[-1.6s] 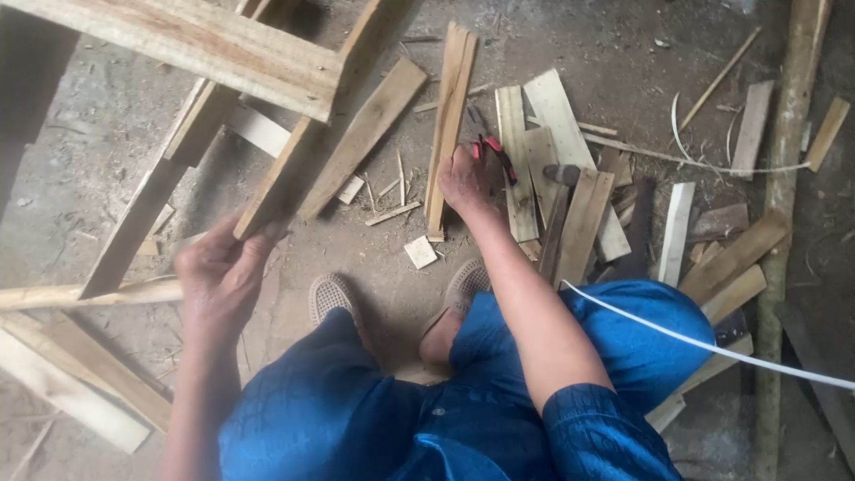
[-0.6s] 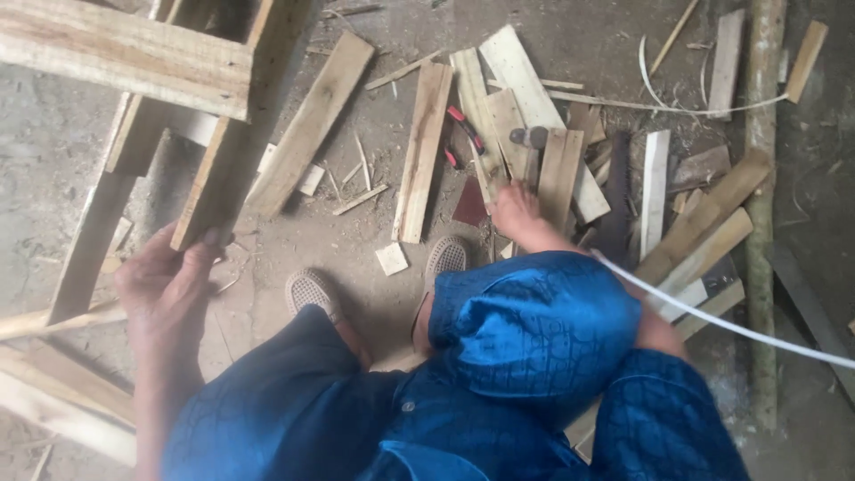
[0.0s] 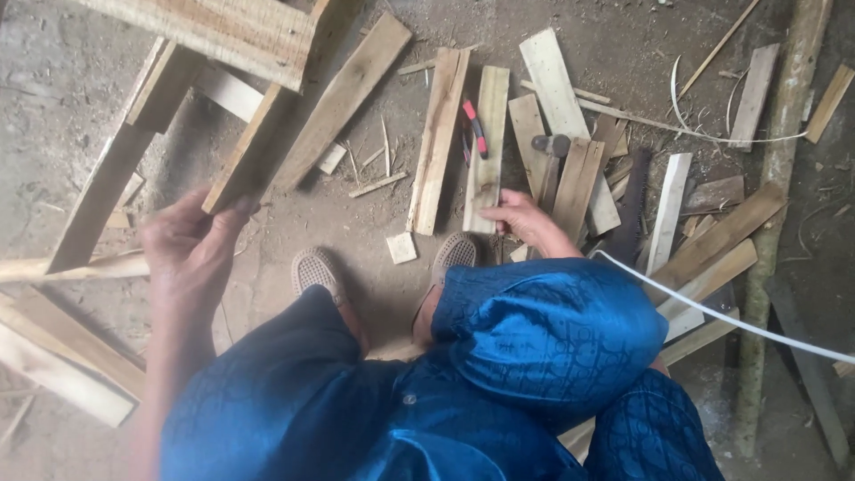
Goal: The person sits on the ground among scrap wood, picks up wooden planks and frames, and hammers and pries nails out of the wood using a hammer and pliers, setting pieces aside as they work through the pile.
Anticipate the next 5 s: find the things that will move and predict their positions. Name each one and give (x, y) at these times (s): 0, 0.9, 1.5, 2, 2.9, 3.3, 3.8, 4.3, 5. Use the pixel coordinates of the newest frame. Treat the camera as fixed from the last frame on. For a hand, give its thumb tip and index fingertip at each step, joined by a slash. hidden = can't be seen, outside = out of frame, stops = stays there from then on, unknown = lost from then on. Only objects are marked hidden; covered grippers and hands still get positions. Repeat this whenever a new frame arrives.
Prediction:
pale yellowish plank: (486, 150) (461, 144) (498, 91) (387, 102) (380, 107) (373, 105) (370, 98) stops
large nailed wooden frame: (227, 60) (216, 94) (217, 79) (198, 64) (204, 64) (202, 68) (201, 65) (199, 72) (207, 70)
left hand: (246, 202)/(240, 183) (243, 213)/(240, 196) (237, 213)/(233, 198) (235, 219)/(231, 198) (238, 221)/(231, 199) (237, 222)/(231, 197) (238, 219)/(228, 192) stops
right hand: (482, 214)/(480, 203) (458, 206)/(466, 195) (452, 176)/(464, 151) (409, 147)/(409, 140) (405, 153)/(407, 149) (398, 148)/(399, 145) (392, 142)/(395, 133) (389, 145)/(397, 131) (382, 134)/(389, 135)

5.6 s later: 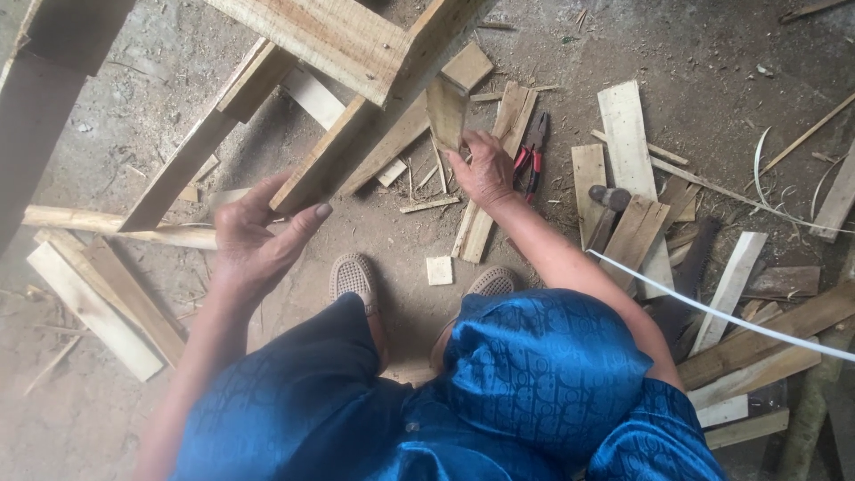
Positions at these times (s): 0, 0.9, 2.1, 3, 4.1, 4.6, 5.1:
long thick tan plank: (415, 119) (415, 119) (424, 133) (437, 133) (430, 129) (422, 126) (444, 131)
large nailed wooden frame: (310, 61) (327, 66) stops
left hand: (327, 207)/(309, 170) (307, 279)/(262, 205) (321, 176)/(342, 179) (384, 196)/(378, 190) (369, 209)/(367, 187) (366, 197)/(362, 182) (365, 201)/(360, 178)
right hand: (447, 155)/(456, 144) (596, 250)/(611, 234) (605, 300)/(642, 292) (606, 302)/(652, 291) (630, 163)/(647, 120) (498, 73)/(518, 56) (467, 66)/(504, 44)

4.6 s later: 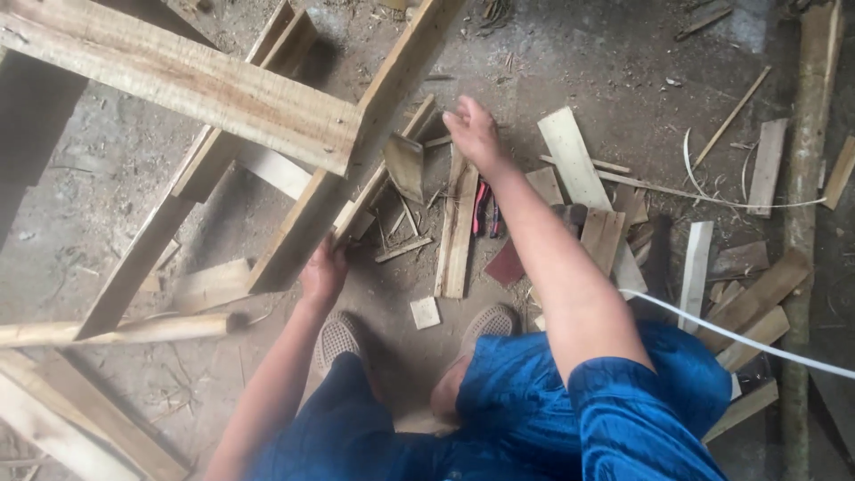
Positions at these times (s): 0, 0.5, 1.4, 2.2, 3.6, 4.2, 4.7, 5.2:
long thick tan plank: (383, 172) (403, 168) hidden (384, 208) (396, 185) stops
left hand: (340, 248)/(333, 234) (339, 251)/(330, 229) (321, 251)/(336, 222) (304, 308)/(316, 283) (349, 259)/(347, 261) (341, 262)/(338, 260) (339, 261)/(339, 255) (338, 252)/(334, 251)
right hand: (446, 115)/(461, 97) (416, 111)/(447, 87) (469, 126)/(474, 121) (382, 241)/(389, 211) stops

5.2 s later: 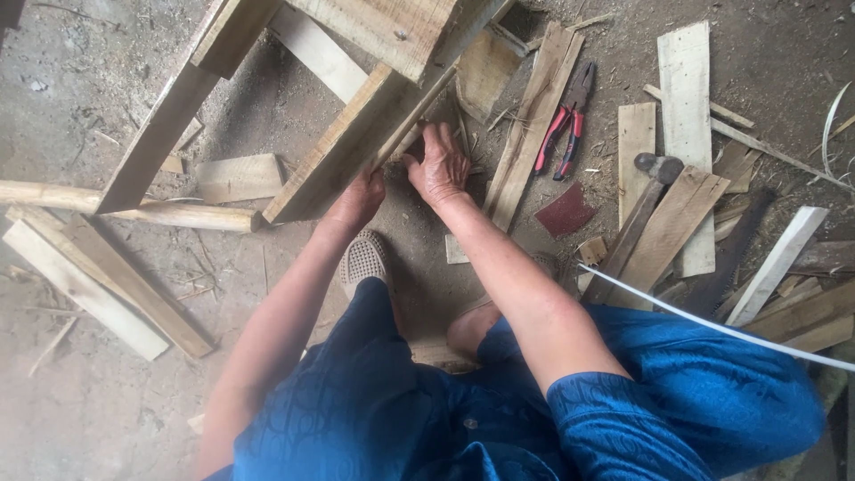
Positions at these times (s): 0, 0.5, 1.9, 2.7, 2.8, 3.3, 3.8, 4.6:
long thick tan plank: (430, 96) (430, 96) (437, 77) (415, 67) (418, 63) (413, 64) (423, 53) (440, 58)
hammer with wooden handle: (636, 219) (636, 219) (636, 219) (636, 219) (636, 219) (636, 219) (636, 219) (639, 200)
left hand: (348, 172)/(344, 171) (354, 170)/(343, 163) (386, 166)/(377, 139) (362, 169)/(360, 157) (361, 166)/(358, 150) (359, 164)/(351, 142) (367, 161)/(363, 139) (378, 150)/(380, 136)
right hand: (405, 160)/(418, 129) (406, 159)/(417, 126) (418, 167)/(427, 131) (607, 182)/(610, 171) (602, 191)/(608, 177) (551, 212)/(559, 202) (553, 222)/(576, 203) (600, 240)/(637, 228)

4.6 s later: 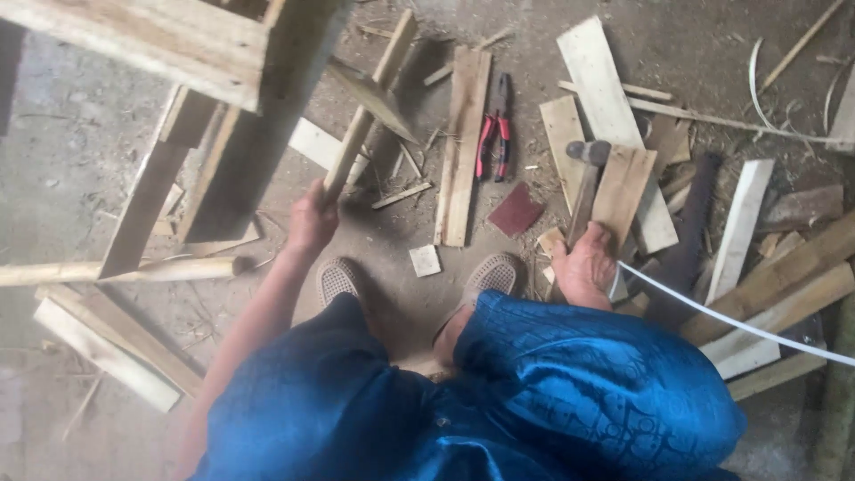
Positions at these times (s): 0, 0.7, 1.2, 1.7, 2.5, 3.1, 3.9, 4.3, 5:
long thick tan plank: (367, 107) (362, 108) (369, 104) (371, 104) (377, 104) (382, 101) stops
hammer with wooden handle: (584, 198) (544, 198) (480, 174) (467, 182) (382, 157) (385, 160) (385, 161) (384, 158) (452, 204)
short brown cracked plank: (619, 200) (586, 211) (530, 175) (530, 167) stops
left hand: (328, 193)/(329, 181) (328, 199)/(329, 182) (331, 199)/(333, 178) (337, 201)/(335, 172) (309, 192)/(313, 186) (330, 203)/(329, 189) (353, 203)/(352, 171) (346, 203)/(346, 175) (349, 192)/(347, 175)
right hand: (555, 242)/(588, 224) (535, 251)/(541, 231) (489, 230)/(504, 179) (488, 229)/(487, 206) (412, 197)/(402, 165) (415, 197)/(403, 168) (412, 196)/(402, 167) (412, 196)/(405, 164) (471, 244)/(471, 215)

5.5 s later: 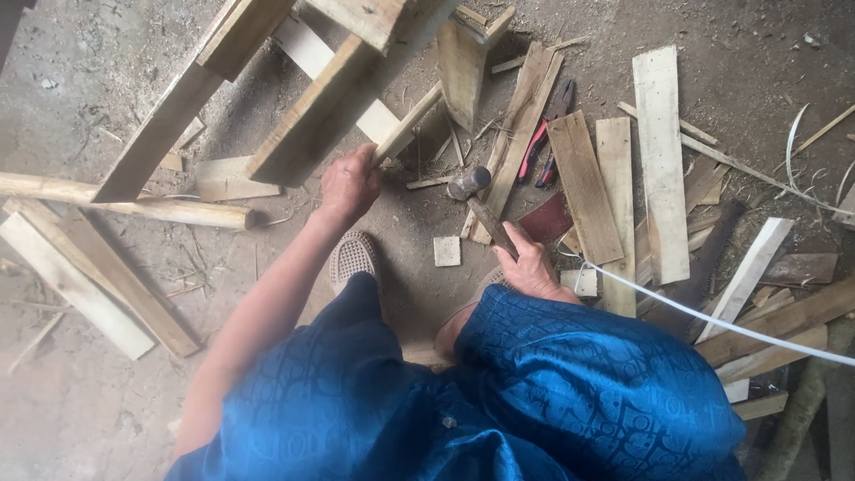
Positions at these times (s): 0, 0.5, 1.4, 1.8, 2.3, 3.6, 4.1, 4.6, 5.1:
pale yellowish plank: (461, 71) (461, 71) (461, 71) (461, 71) (483, 83) (339, 130) (339, 130) (339, 130) (415, 96)
long thick tan plank: (438, 91) (440, 91) (440, 95) (431, 89) hidden (379, 125) stops
hammer with wooden handle: (484, 211) (497, 204) (518, 219) stops
large nailed wooden frame: (305, 13) (305, 13) (305, 13) (305, 13) (305, 13) (135, 26) outside outside outside
left hand: (376, 169)/(378, 158) (384, 167)/(381, 140) (384, 152)/(374, 135) (400, 150)/(397, 146) (383, 189)/(370, 142) (318, 155)/(317, 144) (294, 147)/(298, 135) (142, 138)/(196, 103) (229, 187)/(215, 112)
right hand: (496, 251)/(503, 225) (499, 247)/(508, 224) (542, 211)/(537, 178) (503, 116)/(502, 99) (499, 97)/(508, 85) (173, 42)/outside (157, 18)/outside outside (451, 89)/(446, 86)

